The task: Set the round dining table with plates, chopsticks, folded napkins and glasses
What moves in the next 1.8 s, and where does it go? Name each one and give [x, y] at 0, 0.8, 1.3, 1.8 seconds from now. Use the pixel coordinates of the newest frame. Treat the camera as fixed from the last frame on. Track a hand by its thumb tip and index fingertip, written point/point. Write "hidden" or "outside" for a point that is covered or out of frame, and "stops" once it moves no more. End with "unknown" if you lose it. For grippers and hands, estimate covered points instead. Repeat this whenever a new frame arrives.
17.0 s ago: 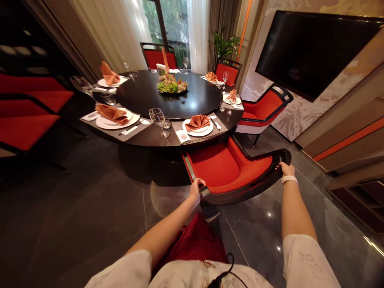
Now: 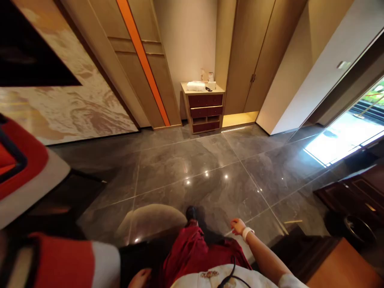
left hand: [161, 261]/[157, 267] [192, 131]/[191, 132] [190, 99]/[189, 103] [195, 81]/[196, 87]

